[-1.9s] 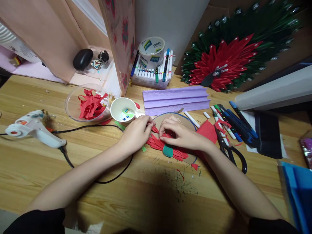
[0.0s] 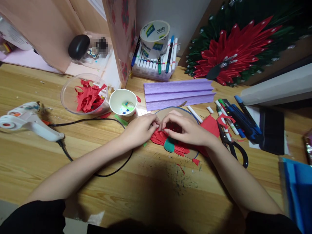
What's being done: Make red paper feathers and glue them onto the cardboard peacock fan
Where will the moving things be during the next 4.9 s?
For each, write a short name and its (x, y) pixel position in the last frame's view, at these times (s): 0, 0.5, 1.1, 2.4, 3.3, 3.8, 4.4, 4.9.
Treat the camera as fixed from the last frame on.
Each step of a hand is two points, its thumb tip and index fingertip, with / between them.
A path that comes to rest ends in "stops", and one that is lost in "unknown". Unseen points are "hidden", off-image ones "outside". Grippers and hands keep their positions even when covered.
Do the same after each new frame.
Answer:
left hand: (156, 125)/(159, 128) (156, 124)/(159, 127) (156, 127)/(161, 127) (155, 124)/(158, 124) (157, 127)/(162, 129) (156, 128)/(163, 129) (156, 128)/(163, 129) (159, 131)/(163, 131)
right hand: (167, 131)/(163, 130) (169, 130)/(162, 131) (175, 129)/(170, 135) (171, 131)/(166, 136) (171, 132)/(166, 136) (171, 132)/(165, 137) (170, 132)/(165, 137) (184, 131)/(179, 137)

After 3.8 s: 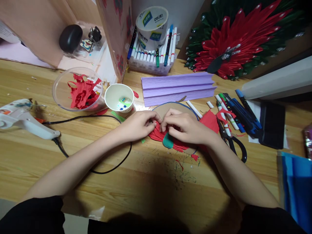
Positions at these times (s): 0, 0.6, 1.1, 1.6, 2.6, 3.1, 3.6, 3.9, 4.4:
right hand: (169, 128)/(164, 133) (169, 128)/(164, 133) (183, 127)/(177, 133) (193, 145)/(189, 152) (192, 145)/(187, 152) (192, 145)/(186, 153) (191, 146)/(186, 154) (192, 146)/(186, 153) (168, 137)/(163, 130)

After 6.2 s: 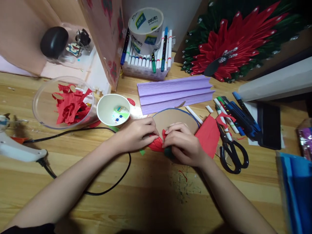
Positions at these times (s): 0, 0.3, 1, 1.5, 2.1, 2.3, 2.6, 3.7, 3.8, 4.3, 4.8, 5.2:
left hand: (157, 136)/(159, 137) (159, 137)/(160, 139) (163, 137)/(162, 138) (161, 137)/(160, 138) (161, 136)/(161, 140) (161, 130)/(163, 133) (154, 135)/(156, 135) (159, 143)/(152, 141) (159, 141)/(153, 139) (159, 137)/(156, 139) (158, 136)/(156, 137) (160, 138)/(157, 138)
right hand: (172, 144)/(164, 149) (172, 146)/(165, 149) (172, 146)/(165, 150) (172, 145)/(165, 149) (172, 145)/(165, 148) (172, 143)/(164, 147) (173, 140)/(164, 146) (171, 137)/(164, 141) (168, 139)/(165, 140) (166, 142)/(167, 142) stops

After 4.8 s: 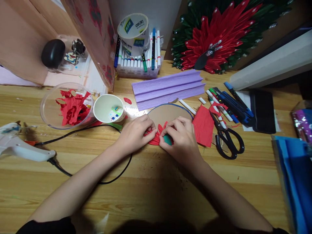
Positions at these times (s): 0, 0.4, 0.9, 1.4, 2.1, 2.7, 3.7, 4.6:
cardboard peacock fan with red paper feathers: (167, 126) (167, 126) (167, 126) (171, 130) (162, 122) (221, 127) (244, 128) (239, 124)
left hand: (155, 130)/(153, 131) (157, 132)/(154, 132) (153, 127)/(152, 128) (142, 134)/(143, 126) (116, 134)/(120, 126) (146, 109)/(148, 128) (214, 129)/(187, 133) (183, 109)/(178, 116)
right hand: (163, 134)/(163, 135) (163, 133)/(163, 135) (163, 133)/(163, 136) (200, 146)/(201, 153) (209, 149)/(199, 150) (263, 154)/(239, 143) (263, 151)/(239, 142) (272, 154)/(246, 146)

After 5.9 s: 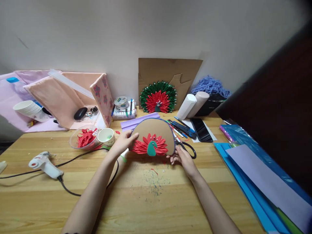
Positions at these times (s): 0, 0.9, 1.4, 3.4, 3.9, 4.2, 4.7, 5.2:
cardboard peacock fan with red paper feathers: (153, 137) (142, 142) stops
folded red crepe paper: hidden (173, 138) (171, 121) (170, 129) (168, 127) (167, 126) (168, 127) (170, 129)
black scissors: (185, 147) (185, 147) (183, 145) (181, 153) (179, 154) (177, 154) (178, 153) (180, 153)
left hand: (141, 134)/(136, 140) (178, 138)/(172, 135) (169, 116)/(167, 117) (166, 125)/(166, 129) (164, 123)/(164, 126) (164, 122)/(164, 125) (165, 122)/(165, 124) (168, 124)/(167, 126)
right hand: (176, 146)/(170, 151) (187, 137)/(185, 136) (180, 150)/(183, 147) (190, 154)/(172, 156) unknown

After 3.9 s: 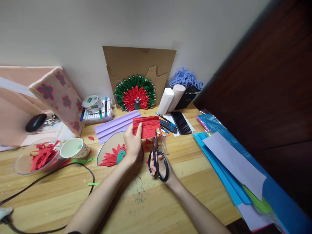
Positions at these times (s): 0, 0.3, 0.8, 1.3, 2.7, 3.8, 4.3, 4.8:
folded red crepe paper: (147, 127) (146, 126) (147, 127) (150, 129) (145, 130) (142, 141) (137, 152) (157, 131)
black scissors: (158, 157) (157, 157) (157, 157) (158, 156) (155, 160) (153, 170) (151, 175) (158, 158)
left hand: (141, 124)/(142, 127) (140, 123)/(141, 126) (142, 122)/(143, 124) (146, 125)/(146, 126) (143, 121)/(142, 123) (145, 135)/(139, 134) (146, 139)/(142, 128) (153, 133)/(145, 144)

